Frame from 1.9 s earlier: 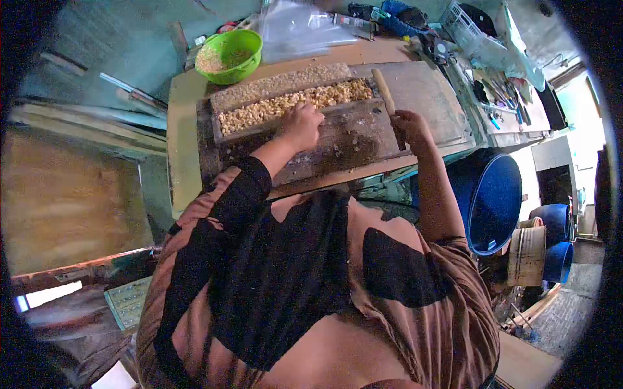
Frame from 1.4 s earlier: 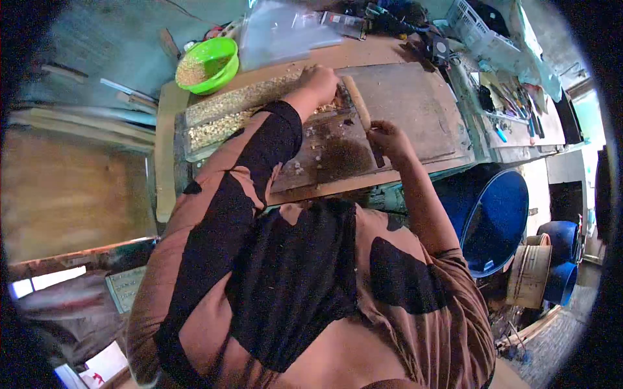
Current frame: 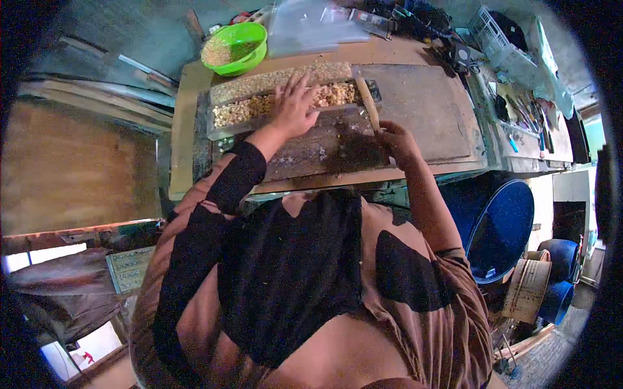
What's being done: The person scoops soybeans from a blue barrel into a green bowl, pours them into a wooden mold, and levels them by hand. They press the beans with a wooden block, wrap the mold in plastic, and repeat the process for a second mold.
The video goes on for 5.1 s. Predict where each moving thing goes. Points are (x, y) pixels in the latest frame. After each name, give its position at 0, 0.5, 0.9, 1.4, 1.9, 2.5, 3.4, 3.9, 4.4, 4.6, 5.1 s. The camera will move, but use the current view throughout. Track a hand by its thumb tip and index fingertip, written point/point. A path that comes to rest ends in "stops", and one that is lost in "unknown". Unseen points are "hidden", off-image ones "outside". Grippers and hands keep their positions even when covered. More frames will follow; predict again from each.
wooden stick: (374, 119) (339, 123) (286, 132) (276, 130) (207, 146) (229, 146) (340, 113) (395, 103) stops
soybeans in clear plastic wrap: (284, 102) (284, 102) (284, 102) (284, 102) (284, 102) (284, 102) (284, 102) (271, 104) (288, 104) (288, 104) (273, 106)
left hand: (315, 108)/(316, 84) (229, 126)/(216, 106) (225, 127)/(204, 109) (226, 126)/(204, 108) (217, 128)/(197, 108) (205, 126)/(197, 119) (222, 141)/(223, 138) (218, 149)/(221, 143) (215, 122)/(213, 119) (237, 102)/(236, 96) (227, 124)/(204, 113)
right hand: (377, 128)/(374, 123) (346, 129)/(344, 125) (299, 139)/(300, 135) (293, 133)/(295, 133) (229, 143)/(231, 140) (253, 146)/(258, 141) (371, 89)/(375, 82) (344, 84)/(326, 76) (385, 93)/(395, 76) (376, 101)/(377, 80) (365, 105)/(359, 80)

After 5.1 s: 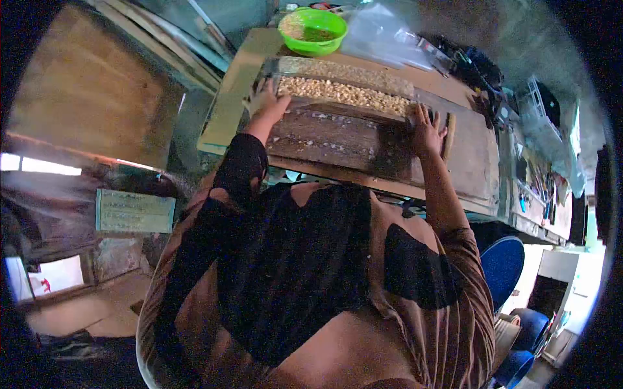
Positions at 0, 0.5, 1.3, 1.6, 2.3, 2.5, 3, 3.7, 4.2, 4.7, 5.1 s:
left hand: (289, 95)/(268, 77) (298, 94)/(290, 72) (300, 96)/(289, 66) (289, 105)/(290, 79) (284, 82)/(281, 79) (284, 79)/(282, 77) (284, 80)/(282, 69) (284, 78)/(283, 77) (316, 84)/(325, 77) (309, 84)/(314, 85) (329, 84)/(332, 76)
right hand: (417, 126)/(419, 102) (413, 122)/(412, 101) (417, 126)/(424, 97) (411, 126)/(419, 102) (423, 108)/(425, 103) (421, 105)/(422, 99) (416, 103)/(424, 87) (419, 106)/(422, 104) (413, 103)/(414, 93) (416, 111)/(420, 106) (422, 112)/(421, 109)

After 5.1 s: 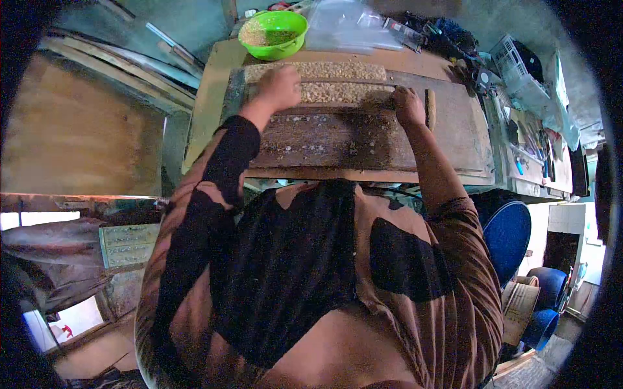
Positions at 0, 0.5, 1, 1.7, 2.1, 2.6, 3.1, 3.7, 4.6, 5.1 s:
small red-handled pricking tool: hidden hidden (497, 186) (494, 171) (473, 141) (424, 90) (329, 88) (324, 85) (290, 86) (280, 88)
left hand: (296, 86)/(298, 76) (331, 94)/(334, 80) (332, 94)/(337, 81) (331, 95)/(338, 80) (331, 94)/(336, 80) (312, 91)/(327, 84) (299, 87)/(305, 81) (287, 88)/(295, 82) (259, 96)/(260, 92) (250, 95)/(253, 91)
right hand: (398, 94)/(397, 91) (404, 106)/(401, 100) (496, 177)/(498, 181) (498, 171)/(497, 172) (501, 172)/(501, 174) (428, 90)/(425, 88) (329, 83)/(333, 83) (324, 81)/(326, 80) (291, 82)/(294, 82) (283, 84)/(285, 83)

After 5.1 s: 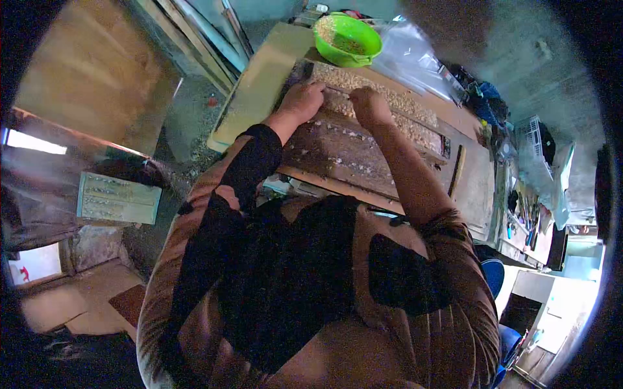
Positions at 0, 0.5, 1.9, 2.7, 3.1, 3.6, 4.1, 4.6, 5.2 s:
small red-handled pricking tool: (349, 98) (334, 95) (467, 152) (449, 141) (434, 143) (416, 132) (504, 224) (489, 232) hidden
left hand: (320, 93)/(323, 90) (307, 103)/(305, 102) (425, 144)/(433, 129) (392, 137)/(408, 113) (382, 132)/(392, 106) (382, 133)/(391, 105) (387, 134)/(398, 109) stops
right hand: (355, 96)/(355, 95) (337, 94)/(339, 96) (468, 155)/(468, 155) (452, 146)/(450, 144) (436, 142)/(435, 141) (421, 133)/(420, 136) (505, 222)/(506, 221) (488, 228)/(488, 229) (495, 232)/(495, 234)

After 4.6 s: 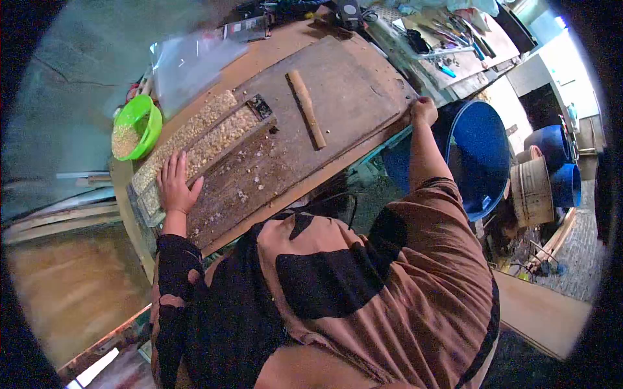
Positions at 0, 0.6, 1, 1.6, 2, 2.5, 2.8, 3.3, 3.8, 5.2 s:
long wooden mold: (202, 156) (202, 156) (209, 152) (198, 159) (219, 178) (218, 176) (220, 172) stops
left hand: (199, 175)/(183, 149) (198, 175)/(181, 150) (141, 190)/(127, 190) (136, 221)/(131, 224) (157, 229)/(145, 225) (151, 203)/(151, 208) (152, 199)/(153, 200) (145, 197)/(147, 201) (145, 200)/(147, 205) (141, 185)/(145, 182)
right hand: (416, 96)/(419, 96) (425, 95)/(429, 96) (273, 94)/(280, 83) (248, 110)/(267, 104) (263, 148)/(270, 121) (251, 177)/(238, 169) (254, 173)/(239, 165) (250, 175)/(231, 169) (255, 170)/(239, 164) (259, 167)/(247, 154)

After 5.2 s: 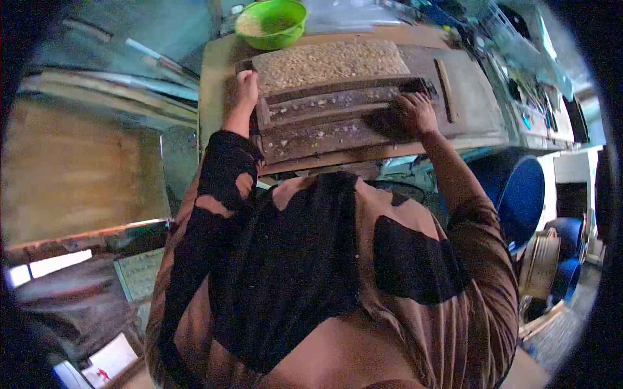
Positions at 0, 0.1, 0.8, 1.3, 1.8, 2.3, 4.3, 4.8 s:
long wooden mold: (343, 102) (343, 102) (346, 99) (359, 99) stops
clear plastic sheet: (346, 12) (346, 12) (346, 12) (346, 12) (346, 12) (346, 12) (397, 10) outside
left hand: (257, 69)/(257, 71) (259, 78)/(249, 72) (285, 127)/(272, 114) (349, 117)/(338, 95) (329, 108)/(306, 88) (331, 101)/(301, 88) (326, 106)/(305, 90) (329, 109)/(304, 93)
right hand: (402, 109)/(398, 94) (403, 108)/(399, 93) (396, 108)/(396, 95) (419, 105)/(411, 89) (394, 33)/(388, 18) (349, 14)/(339, 6) outside outside

